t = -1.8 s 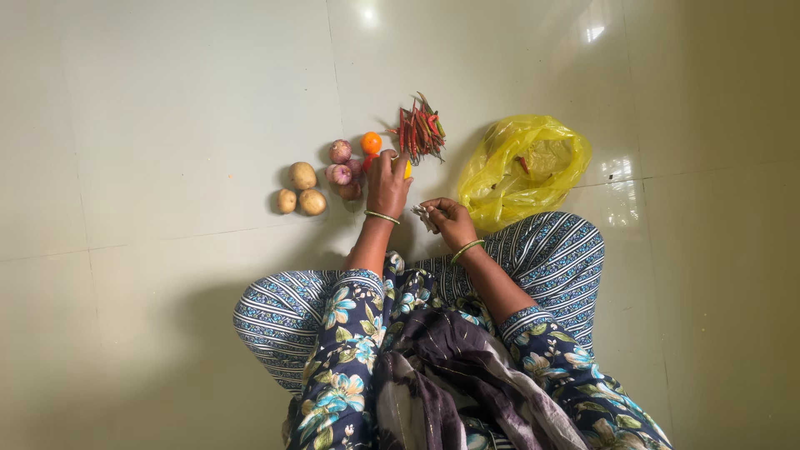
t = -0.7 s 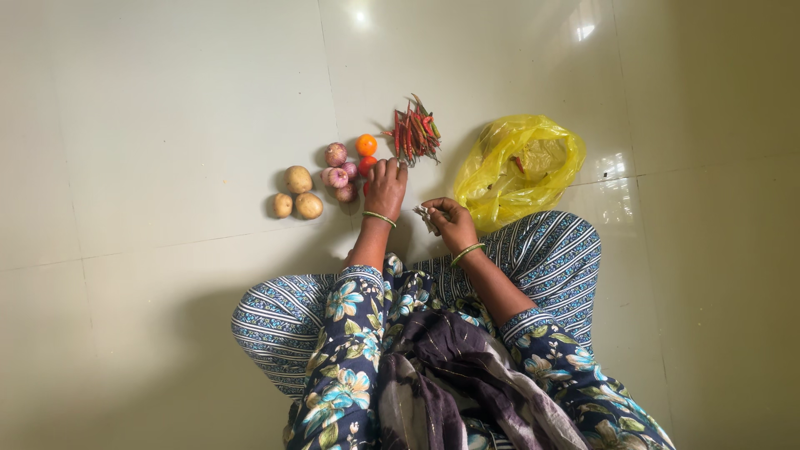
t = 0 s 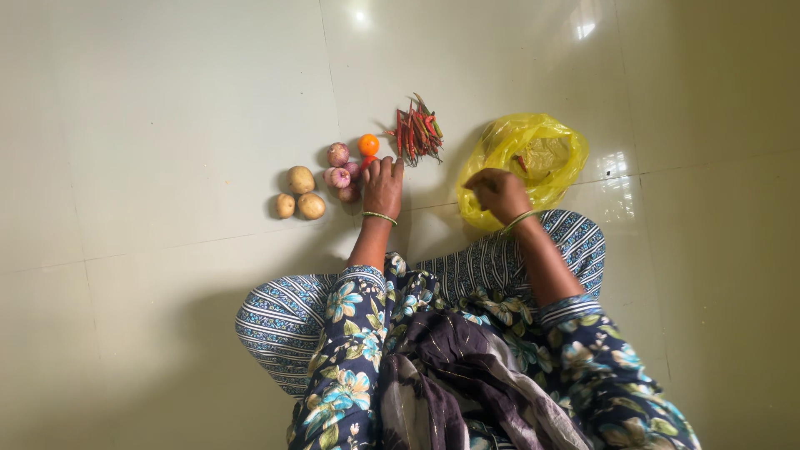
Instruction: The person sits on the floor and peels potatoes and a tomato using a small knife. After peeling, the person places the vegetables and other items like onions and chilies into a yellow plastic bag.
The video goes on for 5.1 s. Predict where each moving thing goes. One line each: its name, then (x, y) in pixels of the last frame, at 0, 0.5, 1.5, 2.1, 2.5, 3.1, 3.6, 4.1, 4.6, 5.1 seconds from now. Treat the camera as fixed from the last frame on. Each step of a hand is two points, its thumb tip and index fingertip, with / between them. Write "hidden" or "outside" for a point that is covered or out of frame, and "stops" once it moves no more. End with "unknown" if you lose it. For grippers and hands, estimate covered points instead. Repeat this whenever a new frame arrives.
light brown potato: hidden hidden hidden hidden (497, 185) (419, 209) (405, 203) (418, 213) (410, 205) (395, 201)
small crumpled whitish wipe: hidden hidden hidden hidden hidden (422, 192) (408, 190) (408, 191) (413, 182) (400, 189)
left hand: (394, 177)/(399, 157) (374, 158)/(359, 137) (376, 213)/(369, 198) (385, 210)/(379, 197) (390, 208)/(385, 195) (418, 218)/(420, 208) (405, 209)/(409, 203) (416, 216)/(420, 214) (403, 207)/(410, 202) (396, 201)/(399, 202)
right hand: (477, 189)/(470, 187) (514, 164)/(523, 155) (491, 163)/(494, 152) (493, 172)/(503, 169) (488, 196)/(503, 175) (417, 227)/(420, 191) (409, 233)/(404, 193) (407, 230)/(411, 194) (405, 229)/(413, 185) (403, 239)/(399, 192)

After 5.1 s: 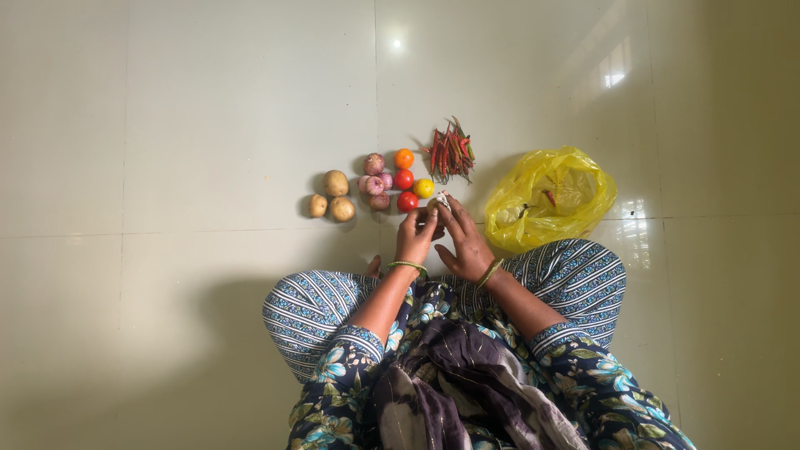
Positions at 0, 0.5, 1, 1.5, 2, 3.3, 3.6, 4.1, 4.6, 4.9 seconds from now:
light brown potato: (435, 210) (451, 221) (450, 216) (429, 206) (442, 221) (426, 204) (427, 207) (440, 219) (448, 219) (446, 215)
left hand: (435, 211)/(437, 212) (452, 222)/(453, 221) (444, 217)/(447, 214) (424, 207)/(429, 203) (447, 220)/(444, 219) (423, 206)/(426, 205) (426, 206)/(425, 209) (442, 216)/(439, 219) (445, 220)/(444, 217) (442, 218)/(443, 212)

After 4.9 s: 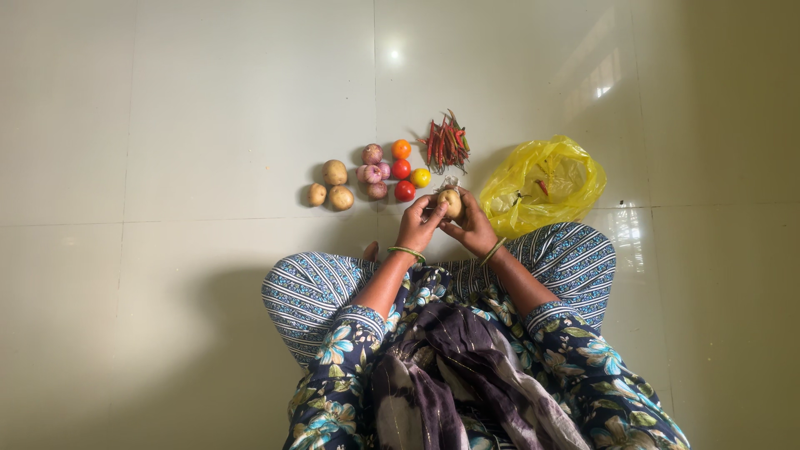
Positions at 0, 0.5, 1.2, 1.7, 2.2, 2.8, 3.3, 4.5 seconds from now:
light brown potato: (449, 202) (442, 197) (428, 190) (443, 208) (442, 208) (452, 204) (443, 197) (434, 196)
small crumpled whitish wipe: (450, 184) (454, 183) (444, 189) (442, 190) (439, 196) (449, 187) (456, 192) (443, 188)
left hand: (444, 205)/(446, 199) (434, 197)/(438, 191) (426, 193)/(427, 191) (447, 207)/(446, 207) (449, 211)/(446, 207) (445, 204)/(446, 200) (436, 199)/(439, 193) (437, 200)/(434, 187)
right hand: (441, 225)/(449, 188) (442, 223)/(455, 185) (445, 227)/(442, 194) (448, 229)/(441, 191) (448, 226)/(442, 191) (444, 221)/(451, 188) (459, 204)/(454, 185) (453, 211)/(444, 195)

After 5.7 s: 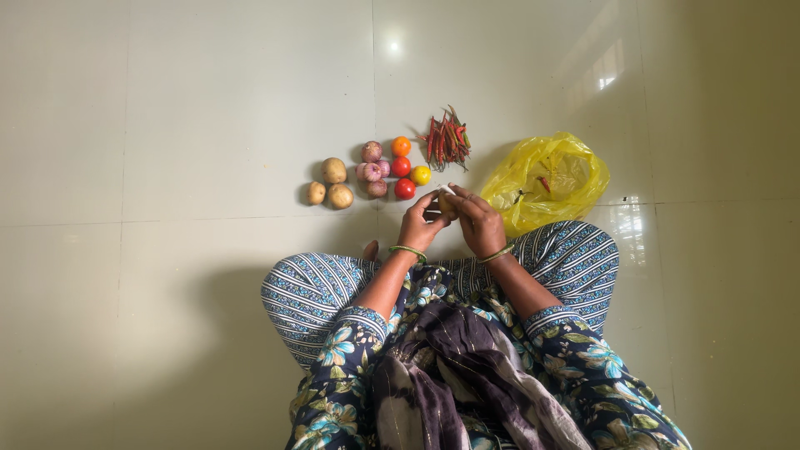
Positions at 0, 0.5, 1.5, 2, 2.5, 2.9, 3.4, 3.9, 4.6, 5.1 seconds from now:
light brown potato: (446, 205) (431, 193) (445, 207) (430, 195) (438, 203) (428, 195) (428, 196) (442, 209) (447, 202) (438, 195)
small crumpled whitish wipe: (446, 190) (441, 190) (441, 195) (444, 193) (443, 194) (442, 194) (439, 195) (442, 204) (460, 199) (452, 202)
left hand: (452, 216)/(444, 190) (440, 202)/(433, 183) (447, 216)/(441, 195) (435, 205)/(429, 189) (440, 208)/(436, 191) (433, 201)/(429, 188) (435, 204)/(431, 190) (448, 217)/(445, 200) (447, 211)/(439, 197) (445, 203)/(428, 192)

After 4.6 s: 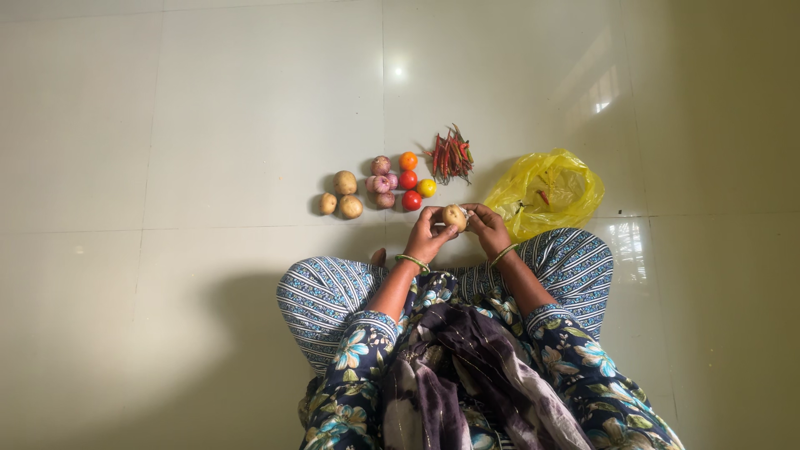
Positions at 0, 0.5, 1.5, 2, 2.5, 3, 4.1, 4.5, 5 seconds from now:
light brown potato: (454, 217) (445, 210) (460, 222) (448, 211) (442, 218) (457, 226) (433, 208) (443, 214) (452, 225)
small crumpled whitish wipe: (468, 215) (459, 217) (463, 213) (462, 217) (447, 207) (454, 217) (448, 215) (446, 203) (452, 207)
left hand: (454, 227)/(446, 212) (452, 218)/(435, 207) (466, 236)/(451, 218) (452, 223)/(438, 204) (452, 223)/(435, 216) (462, 238)/(450, 224) (440, 214)/(426, 203) (449, 221)/(438, 211) (455, 232)/(449, 218)
right hand: (469, 213)/(460, 210) (463, 218)/(460, 211) (471, 212)/(462, 208) (463, 215)/(457, 208) (456, 218)/(452, 210) (465, 216)/(454, 214) (456, 219)/(450, 206) (457, 219)/(447, 205) (456, 216)/(442, 210)

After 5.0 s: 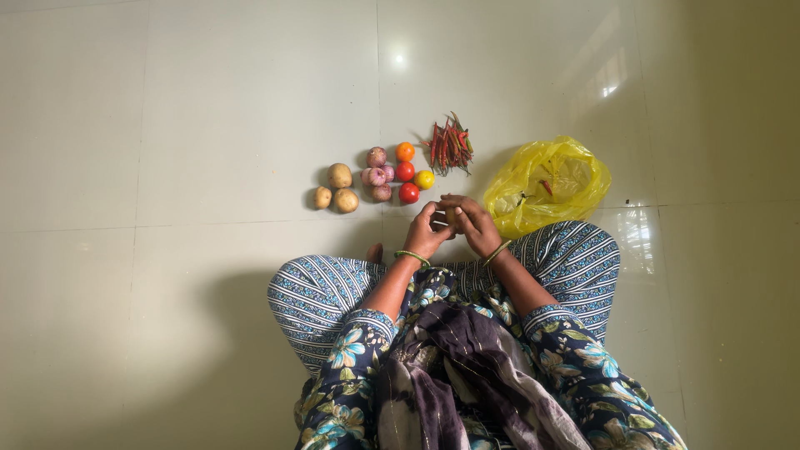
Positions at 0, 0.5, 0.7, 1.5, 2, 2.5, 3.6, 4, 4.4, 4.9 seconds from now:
light brown potato: (452, 219) (462, 224) (464, 224) (453, 205) (447, 202) (437, 201) (455, 218) (456, 208) (444, 198) (443, 205)
left hand: (456, 225)/(449, 211) (466, 238)/(461, 218) (467, 238)/(464, 216) (456, 217)/(447, 199) (450, 212)/(442, 195) (446, 210)/(435, 197) (461, 226)/(449, 213) (459, 222)/(450, 200) (449, 211)/(434, 190) (451, 216)/(434, 199)
right hand: (457, 209)/(443, 204) (464, 205)/(451, 203) (471, 202)/(468, 202) (466, 200)/(458, 194) (463, 203)/(459, 191) (461, 211)/(453, 202) (464, 215)/(451, 206) (471, 207)/(460, 199) (464, 206)/(458, 197) (455, 217)/(453, 208)

